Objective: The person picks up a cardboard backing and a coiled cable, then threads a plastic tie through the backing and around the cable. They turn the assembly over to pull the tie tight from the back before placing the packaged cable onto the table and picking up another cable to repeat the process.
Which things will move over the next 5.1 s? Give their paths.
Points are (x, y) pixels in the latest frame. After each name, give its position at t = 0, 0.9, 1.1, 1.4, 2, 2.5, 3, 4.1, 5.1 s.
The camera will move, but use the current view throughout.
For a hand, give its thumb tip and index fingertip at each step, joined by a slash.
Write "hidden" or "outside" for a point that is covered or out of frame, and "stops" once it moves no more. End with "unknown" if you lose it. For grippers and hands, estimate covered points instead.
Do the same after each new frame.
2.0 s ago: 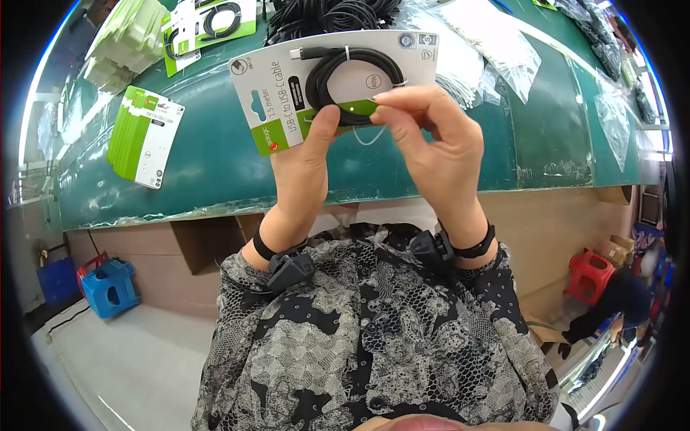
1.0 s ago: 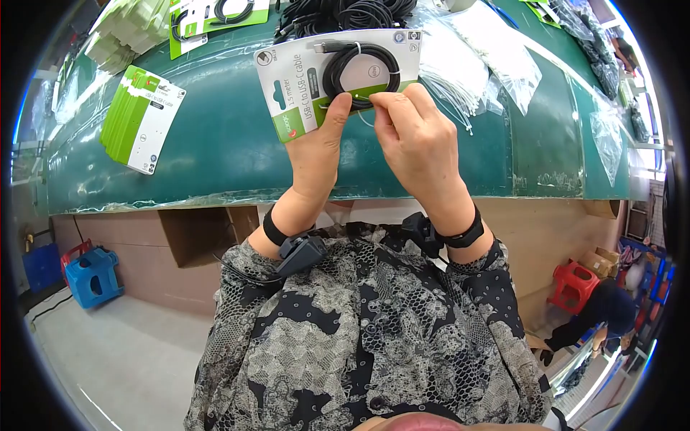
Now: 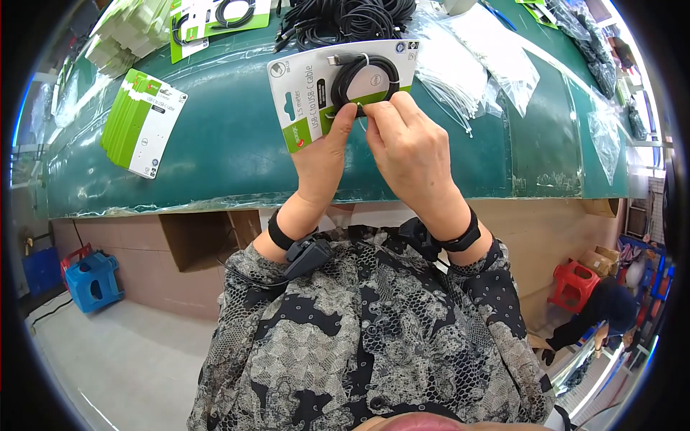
green and white backing card with coiled black cable: (343, 89) (378, 103) (380, 109) (384, 114) (357, 110) (360, 113) (375, 123) (404, 143) (366, 120)
white plastic zip tie: (362, 119) (377, 144) (381, 148) (384, 144) (365, 136) (367, 139) (363, 144) (374, 158) (362, 142)
left hand: (353, 107)/(333, 90) (355, 120)/(367, 107) (356, 122)/(369, 111) (362, 125)/(372, 113) (361, 135)/(357, 118) (365, 135)/(360, 119) (363, 143)/(360, 125) (372, 157)/(376, 137) (341, 127)/(352, 124)
right hand: (375, 119)/(374, 114) (392, 122)/(399, 94) (387, 129)/(394, 97) (390, 121)/(397, 95) (379, 141)/(373, 132) (389, 147)/(382, 142) (454, 114)/(458, 94) (399, 155)/(389, 124) (404, 126)/(399, 91)

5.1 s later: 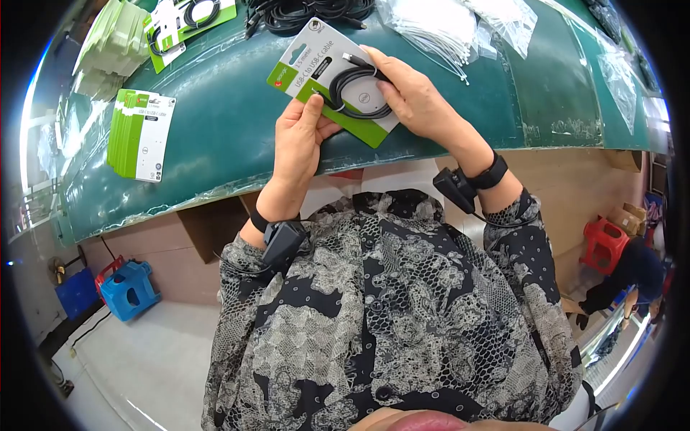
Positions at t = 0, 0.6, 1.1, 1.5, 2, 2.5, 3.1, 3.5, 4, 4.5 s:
green and white backing card with coiled black cable: (339, 83) (327, 64) (329, 57) (337, 53) (318, 48) (319, 47) (342, 54) (326, 54) (297, 74) (379, 158)
white plastic zip tie: (340, 107) (315, 94) (308, 72) (315, 67) (334, 75) (336, 75) (318, 69) (303, 74) (272, 54) (303, 101)
white plastic zip tie: hidden hidden (417, 60) (384, 80) (362, 59) (357, 60) (334, 83) (350, 106) (366, 88) hidden
left hand: (315, 95)/(328, 90) (341, 101)/(337, 83) (326, 74)/(334, 60) (299, 70)/(332, 59) (302, 72)/(320, 62) (305, 74)/(324, 66) (309, 71)/(345, 62) (320, 75)/(333, 62) (347, 110)/(317, 83) (361, 127)/(325, 99)
right hand: (381, 82)/(365, 46) (403, 61)/(407, 40) (433, 65)/(437, 61) (408, 87)/(403, 80) (382, 76)/(378, 66) (377, 77)/(373, 65) (383, 77)/(385, 60) (397, 72)/(399, 47) (376, 111)/(371, 105) (381, 133)/(379, 114)

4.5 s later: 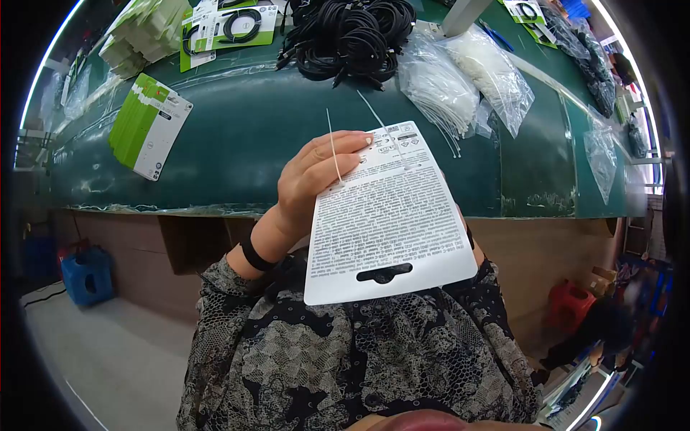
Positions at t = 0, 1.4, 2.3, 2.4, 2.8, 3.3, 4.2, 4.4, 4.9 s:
green and white backing card with coiled black cable: (386, 215) (396, 248) (401, 191) (372, 128) (340, 89) (331, 94) (331, 95) (334, 91) (346, 94)
white plastic zip tie: (334, 154) (351, 184) (337, 137) (332, 107) (328, 131) (318, 123) (320, 128) (325, 135) (335, 141)
white plastic zip tie: hidden hidden hidden (387, 179) (380, 158) (370, 157) (371, 158) (371, 157) (363, 161)
left hand: (374, 186)/(355, 158) (389, 204)/(370, 184) (375, 181)/(363, 155) (367, 172)/(353, 143) (354, 147)/(341, 122) (346, 141)/(335, 119) (345, 145)/(334, 120) (352, 148)/(336, 125) (355, 152)/(340, 129)
right hand: (386, 193)/(389, 177) (393, 151)/(376, 149) (415, 176)/(422, 173) (400, 184)/(415, 178) (396, 155)/(396, 152) (384, 148)/(385, 141) (383, 150)/(386, 147) (381, 152)/(385, 148) (376, 150)/(376, 145)

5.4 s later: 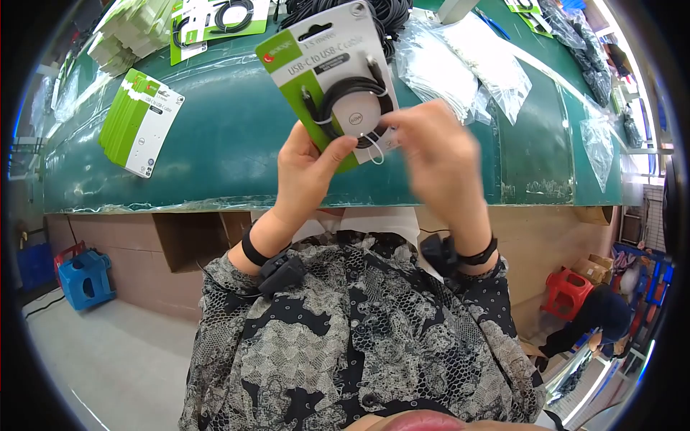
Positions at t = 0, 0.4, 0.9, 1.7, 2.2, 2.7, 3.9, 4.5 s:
green and white backing card with coiled black cable: (334, 86) (357, 101) (365, 105) (370, 271) (348, 192) (353, 119) (319, 123) (330, 120)
white plastic zip tie: (323, 121) (329, 121) (337, 124) (348, 181) (341, 143) (330, 137) (301, 143) hidden
white plastic zip tie: (376, 154) (380, 169) (385, 173) (387, 176) (384, 168) (364, 170) (336, 170) (342, 171)
left hand: (350, 140)/(337, 113) (349, 145)/(347, 117) (358, 147)/(358, 118) (378, 227)/(377, 199) (359, 203)/(357, 174) (346, 153)/(350, 129) (308, 116)/(264, 85) (319, 128)/(323, 114)
right hand: (404, 136)/(400, 124) (378, 156)/(372, 126) (379, 160)/(381, 121) (387, 147)/(386, 147) (396, 156)/(392, 146) (369, 159)/(367, 138) (349, 134)/(359, 96) (356, 136)/(365, 98)

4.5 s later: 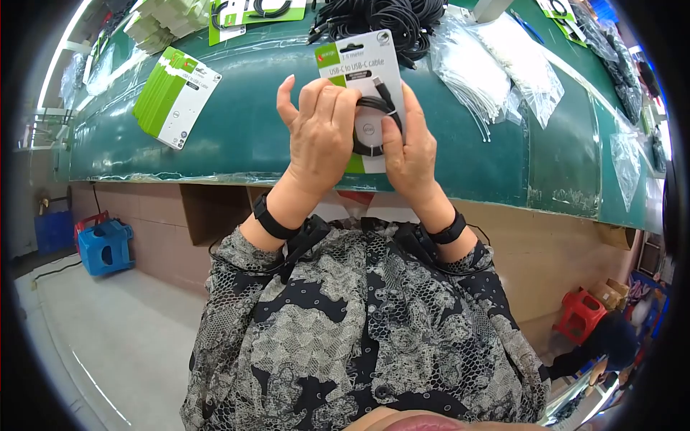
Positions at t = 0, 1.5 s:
white plastic zip tie: (371, 152) (390, 144)
left hand: (351, 109)/(356, 96) (363, 123)/(366, 117)
right hand: (386, 119)/(397, 84) (397, 104)/(400, 81)

